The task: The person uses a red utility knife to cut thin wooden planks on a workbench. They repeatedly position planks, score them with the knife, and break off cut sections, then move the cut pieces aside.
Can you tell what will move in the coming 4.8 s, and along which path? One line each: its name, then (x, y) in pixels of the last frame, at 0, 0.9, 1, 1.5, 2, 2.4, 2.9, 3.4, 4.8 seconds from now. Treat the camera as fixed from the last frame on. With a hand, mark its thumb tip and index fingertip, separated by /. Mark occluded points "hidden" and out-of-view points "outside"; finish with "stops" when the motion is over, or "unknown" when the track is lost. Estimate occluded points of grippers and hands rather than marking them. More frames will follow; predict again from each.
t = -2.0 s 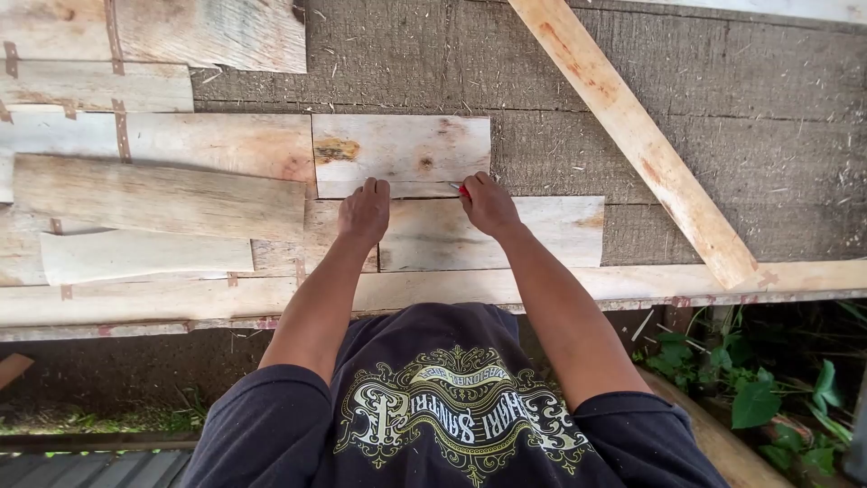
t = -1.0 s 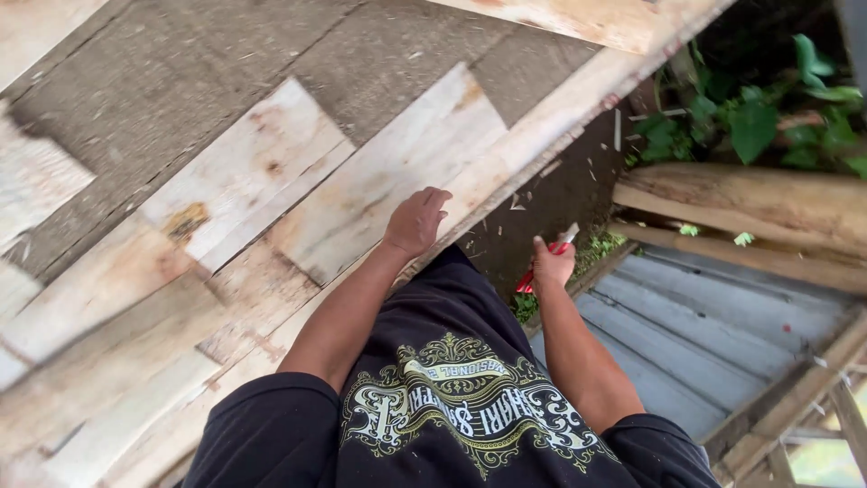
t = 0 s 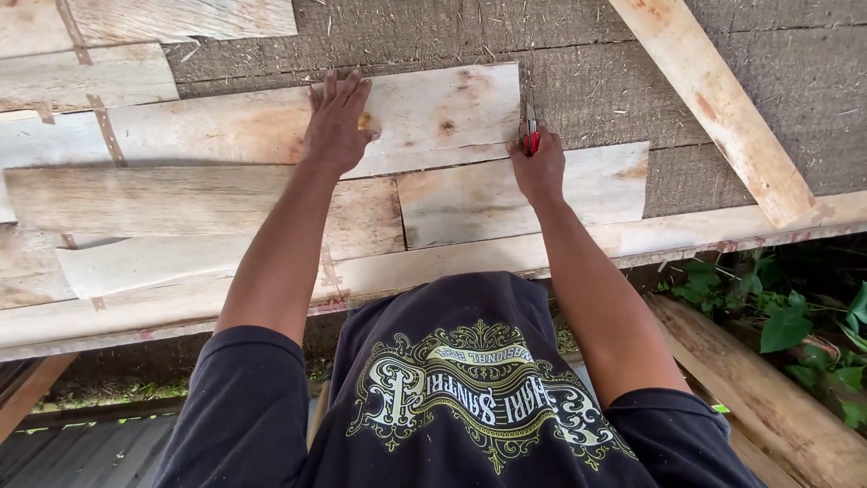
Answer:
red utility knife: (531, 142) (534, 141) (533, 140) (530, 139) (538, 138) (549, 155) (549, 155) (538, 156) (534, 147)
left hand: (374, 134)/(367, 82) (371, 138)/(367, 84) (371, 138)/(367, 85) (396, 157)/(366, 84) (403, 174)/(386, 93) (405, 176)/(385, 93) (403, 173)/(386, 93) (405, 175)/(387, 94) (389, 168)/(386, 101)
right hand: (513, 144)/(520, 132) (515, 145)/(523, 145) (514, 143)/(522, 143) (510, 142)/(521, 143) (511, 142)/(524, 137) (530, 160)/(543, 153) (529, 165)/(550, 160) (524, 163)/(535, 161) (510, 155)/(526, 158)

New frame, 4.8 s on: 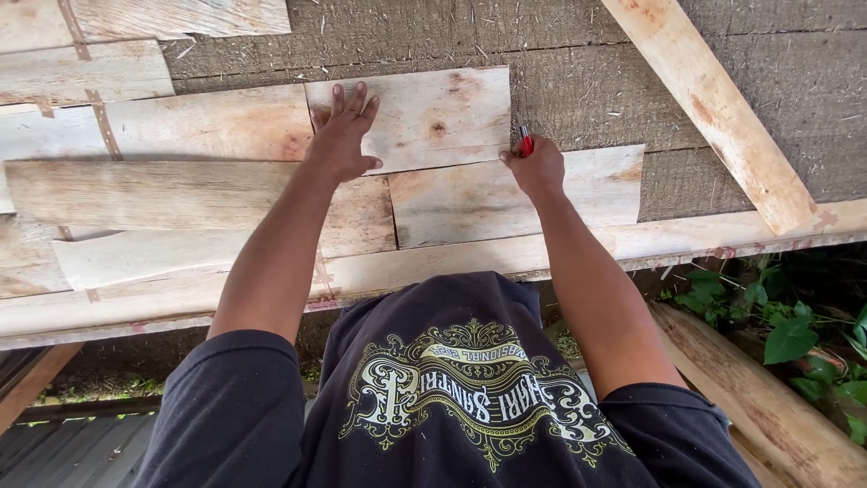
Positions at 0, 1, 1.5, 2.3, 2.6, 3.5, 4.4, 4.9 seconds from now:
left hand: (379, 166)/(376, 98) (391, 173)/(396, 105) (417, 163)/(394, 107) (417, 164)/(395, 104) (403, 162)/(397, 103) (409, 166)/(381, 103) (377, 164)/(377, 110) (378, 163)/(380, 126)

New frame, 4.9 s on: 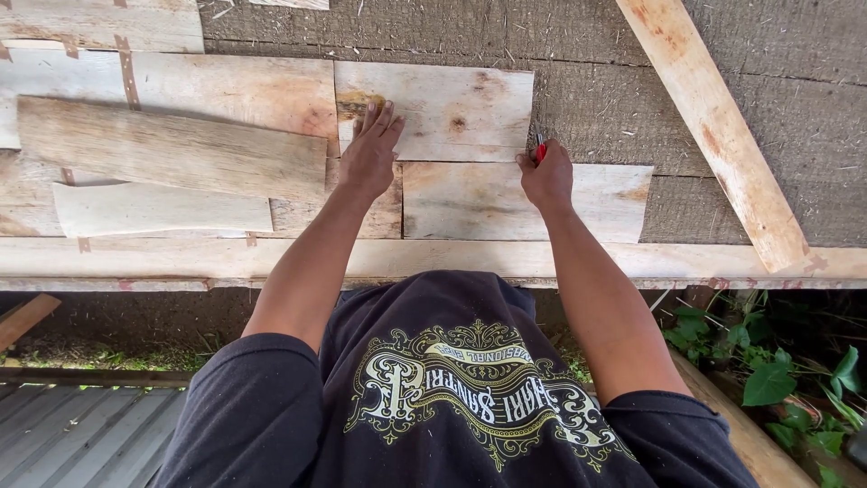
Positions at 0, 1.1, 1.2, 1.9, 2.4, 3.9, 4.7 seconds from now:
red utility knife: (540, 153) (537, 173) (539, 171) (583, 173) (566, 257) (612, 250) (614, 253)
long pale veneer sheet with gray stains: (526, 202) (526, 202) (526, 202) (553, 187) (521, 202) stops
left hand: (393, 155)/(401, 119) (394, 205)/(401, 180) (394, 204)/(401, 180) (392, 175)/(409, 182) (403, 207)/(395, 186) (421, 210)/(410, 173) (435, 252)/(415, 173)
right hand: (519, 159)/(535, 158) (523, 183)/(534, 164) (524, 179)/(537, 163) (560, 192)/(565, 181) (546, 247)/(554, 242) (595, 230)/(640, 233) (598, 238)/(637, 235)

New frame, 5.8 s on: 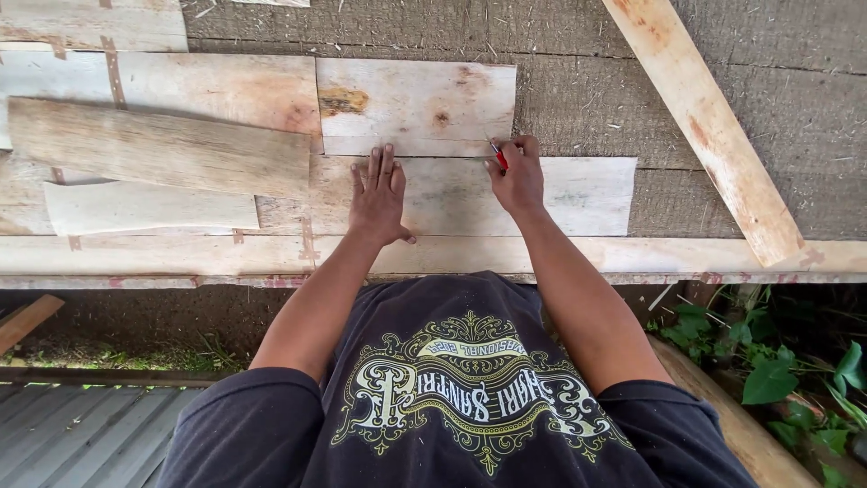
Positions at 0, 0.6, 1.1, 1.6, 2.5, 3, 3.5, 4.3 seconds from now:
red utility knife: (501, 160) (503, 177) (505, 181) (533, 157) (529, 155) (530, 148) (530, 149) (524, 133)
left hand: (412, 242)/(397, 167) (412, 241)/(403, 158) (412, 241)/(401, 159) (413, 241)/(402, 159) (413, 241)/(403, 158) (412, 240)/(414, 168) (395, 236)/(410, 166) (396, 234)/(410, 166)
right hand: (488, 163)/(495, 142) (481, 167)/(489, 147) (483, 176)/(487, 147) (514, 140)/(516, 132) (505, 141)/(513, 135) stops

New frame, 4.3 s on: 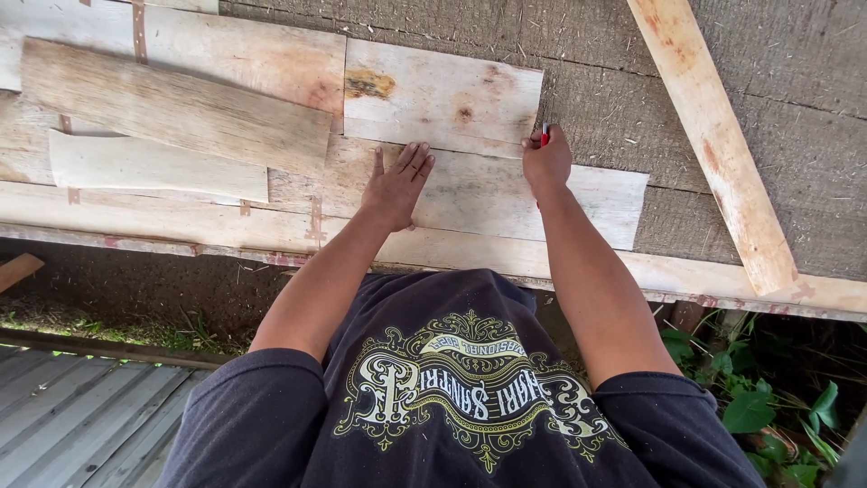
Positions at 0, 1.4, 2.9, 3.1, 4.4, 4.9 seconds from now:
red utility knife: (545, 141) (548, 161) (546, 159) (547, 159) (545, 161) (546, 149)

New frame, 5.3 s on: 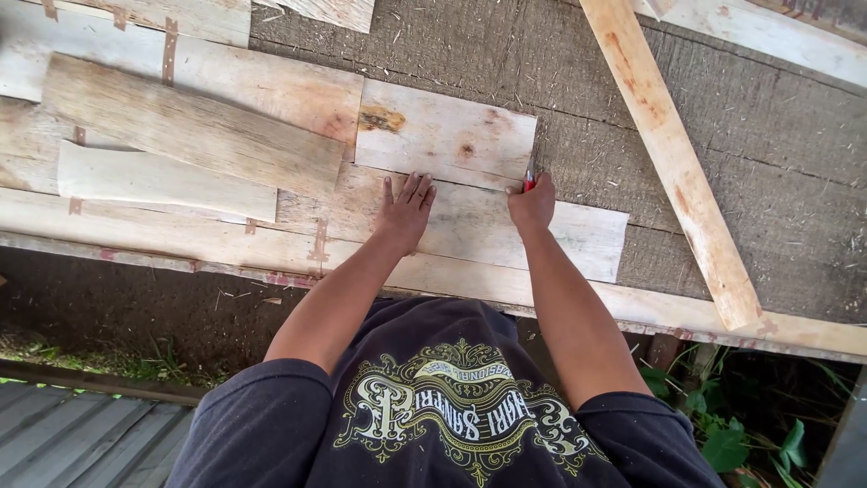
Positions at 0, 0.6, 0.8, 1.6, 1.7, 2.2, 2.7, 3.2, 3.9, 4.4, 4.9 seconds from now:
red utility knife: (528, 186) (523, 181) (523, 183) (539, 205) (538, 206) (539, 202) (533, 194) (524, 176) (536, 197) stops
left hand: (405, 251)/(433, 189) (410, 223)/(437, 183) (412, 220)/(438, 182) (439, 207)/(446, 175) (441, 213)/(451, 182) (447, 213)/(453, 178) (450, 189)/(447, 159) (441, 178)/(447, 157) (438, 186)/(446, 172) stops
right hand: (506, 190)/(527, 182) (493, 186)/(528, 181) (494, 185)/(528, 180) (523, 185)/(536, 181) (520, 187)/(532, 184) (527, 180)/(540, 181) (508, 189)/(531, 176) (500, 191)/(523, 167) (524, 184)/(534, 178) (524, 188)/(530, 182) (520, 190)/(528, 184)

